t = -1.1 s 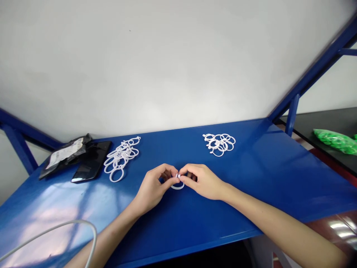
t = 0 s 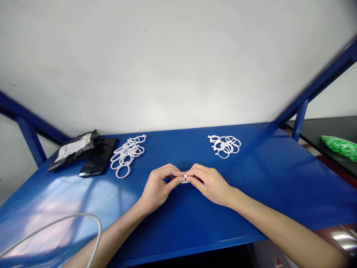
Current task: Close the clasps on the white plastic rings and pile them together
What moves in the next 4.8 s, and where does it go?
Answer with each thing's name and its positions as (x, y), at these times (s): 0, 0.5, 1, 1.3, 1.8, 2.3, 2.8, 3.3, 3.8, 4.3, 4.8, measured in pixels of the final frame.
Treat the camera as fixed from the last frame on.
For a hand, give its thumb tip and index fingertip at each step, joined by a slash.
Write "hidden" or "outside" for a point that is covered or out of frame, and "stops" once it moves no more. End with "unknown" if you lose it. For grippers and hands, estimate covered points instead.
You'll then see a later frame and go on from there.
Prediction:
white plastic ring: (185, 179) (185, 180) (222, 145) hidden hidden hidden hidden hidden hidden hidden hidden
white plastic ring: hidden hidden hidden (154, 149) (187, 171) (185, 175) (187, 179) (194, 158) (209, 143) stops
left hand: (186, 177)/(185, 178) (186, 180)/(185, 182) (143, 152)/(141, 152) (156, 154)/(155, 157) (183, 178)/(184, 178) (182, 172)/(181, 172) (185, 181)/(185, 183) (172, 164)/(174, 160) (142, 151)/(137, 143) (138, 148)/(138, 150) (176, 168)/(173, 171)
right hand: (188, 176)/(184, 179) (187, 179)/(185, 182) (219, 142)/(219, 142) (211, 146)/(210, 145) (187, 169)/(188, 178) (187, 173)/(185, 174) (189, 179)/(186, 184) (194, 162)/(193, 164) (212, 145)/(209, 143) (195, 164)/(192, 160) (184, 175)/(182, 174)

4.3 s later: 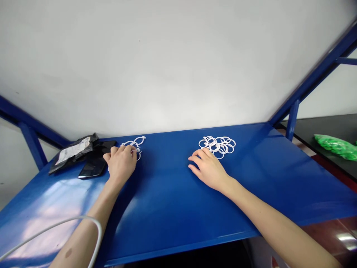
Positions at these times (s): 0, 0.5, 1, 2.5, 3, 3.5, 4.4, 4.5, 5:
white plastic ring: hidden (176, 177) (179, 174) (207, 148) hidden hidden hidden hidden hidden
white plastic ring: hidden (138, 148) (138, 148) (142, 150) (179, 175) (178, 173) (179, 177) stops
left hand: (135, 150)/(136, 152) (171, 168)/(169, 171) (177, 173)/(178, 170) (143, 153)/(142, 155) (179, 175)/(179, 179) (177, 172)/(178, 176) (179, 176)/(179, 178) (180, 178)/(179, 182) (180, 180)/(181, 182)
right hand: (190, 165)/(188, 161) (179, 174)/(178, 174) (182, 170)/(179, 179) (208, 150)/(206, 149) (180, 177)/(178, 176) (182, 173)/(182, 177) (182, 176)/(179, 180) (181, 178)/(179, 182) (180, 180)/(179, 183)

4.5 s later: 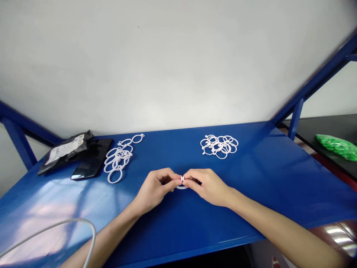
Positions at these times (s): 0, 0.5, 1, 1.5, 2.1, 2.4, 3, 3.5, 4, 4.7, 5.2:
white plastic ring: (182, 183) (182, 181) (228, 143) hidden hidden hidden hidden hidden hidden hidden hidden
white plastic ring: (137, 138) (137, 138) (143, 135) (179, 172) (180, 177) (184, 173) (185, 174) (186, 180) (208, 149) hidden hidden
left hand: (182, 180)/(181, 183) (183, 181)/(183, 184) (145, 139)/(145, 140) (178, 166)/(183, 166) (181, 174)/(186, 175) (180, 171)/(182, 169) (181, 172)/(182, 173) (184, 179)/(183, 181) (153, 154)/(150, 147) (134, 157)/(128, 149) (129, 159)/(129, 157)
right hand: (183, 180)/(181, 183) (183, 182)/(181, 185) (227, 140)/(226, 142) (189, 167)/(185, 164) (185, 178)/(185, 180) (187, 173)/(188, 177) (187, 171)/(183, 176) (187, 177)/(184, 182) (204, 148)/(204, 151) (213, 146)/(215, 143) (201, 153)/(201, 147)

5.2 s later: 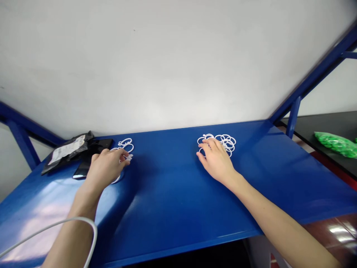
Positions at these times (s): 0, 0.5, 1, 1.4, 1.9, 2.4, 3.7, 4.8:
white plastic ring: (127, 157) (124, 154) (129, 153) (153, 156) (173, 165) (177, 165) (178, 172) (187, 161)
white plastic ring: hidden hidden (134, 159) (161, 158) (175, 170) (173, 168) (147, 157) (147, 157)
left hand: (128, 159)/(129, 157) (124, 154)/(123, 153) (128, 153)/(127, 150) (153, 156)/(153, 153) (169, 166)/(170, 163) (174, 172)/(173, 164) (177, 170)/(174, 172) (171, 167)/(173, 161)
right hand: (199, 151)/(199, 146) (189, 164)/(187, 157) (185, 170)/(182, 163) (179, 173)/(175, 164) (180, 164)/(185, 174) (182, 163)/(188, 174) (180, 169)/(177, 170) (186, 163)/(186, 164)

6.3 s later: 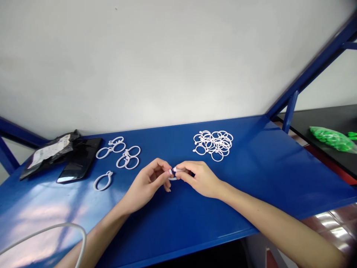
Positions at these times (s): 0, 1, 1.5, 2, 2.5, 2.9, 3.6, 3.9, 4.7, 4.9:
white plastic ring: (173, 174) (175, 174) (175, 174) (216, 140) hidden hidden hidden hidden hidden hidden
white plastic ring: (134, 151) (134, 151) (134, 151) (134, 153) (151, 154) (166, 174) (166, 176) (171, 175) (174, 177) (174, 179)
left hand: (173, 170)/(170, 172) (174, 175)/(173, 176) (172, 175)/(175, 174) (141, 157)/(139, 152) (148, 155)/(153, 149) (165, 174)/(162, 177) (175, 171)/(172, 177) (172, 169)/(174, 180) (174, 172)/(174, 172) (175, 175)/(173, 177)
right hand: (176, 172)/(173, 174) (178, 174)/(175, 177) (176, 175)/(176, 175) (216, 137)/(217, 138) (186, 160)/(183, 152) (175, 176)/(175, 173) (173, 178)/(175, 177) (176, 173)/(179, 175) (176, 172)/(174, 173) (174, 175)/(175, 177)

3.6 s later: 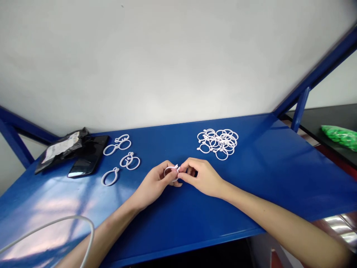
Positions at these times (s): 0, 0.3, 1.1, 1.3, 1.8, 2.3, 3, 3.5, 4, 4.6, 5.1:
white plastic ring: (172, 173) (177, 172) (180, 174) (180, 176) (182, 171) (221, 136) hidden hidden hidden hidden hidden
white plastic ring: (126, 161) (126, 161) (126, 161) (126, 161) (126, 161) (129, 160) (132, 160) (166, 170) (180, 175) (178, 177) (221, 137)
left hand: (180, 169)/(177, 175) (176, 167)/(178, 178) (178, 170)/(178, 170) (180, 173)/(178, 175) (176, 172)/(177, 170) (138, 153)/(140, 150) (137, 157)/(135, 158) (165, 165)/(162, 167) (178, 174)/(180, 172) (177, 178)/(184, 178) (133, 163)/(141, 158)
right hand: (178, 175)/(179, 174) (180, 171)/(183, 173) (180, 169)/(178, 170) (179, 172)/(179, 175) (182, 170)/(181, 170) (217, 134)/(217, 135) (198, 147)/(197, 142) (181, 170)/(180, 163) (180, 173)/(180, 175) (179, 176)/(179, 180) (217, 132)/(215, 134)

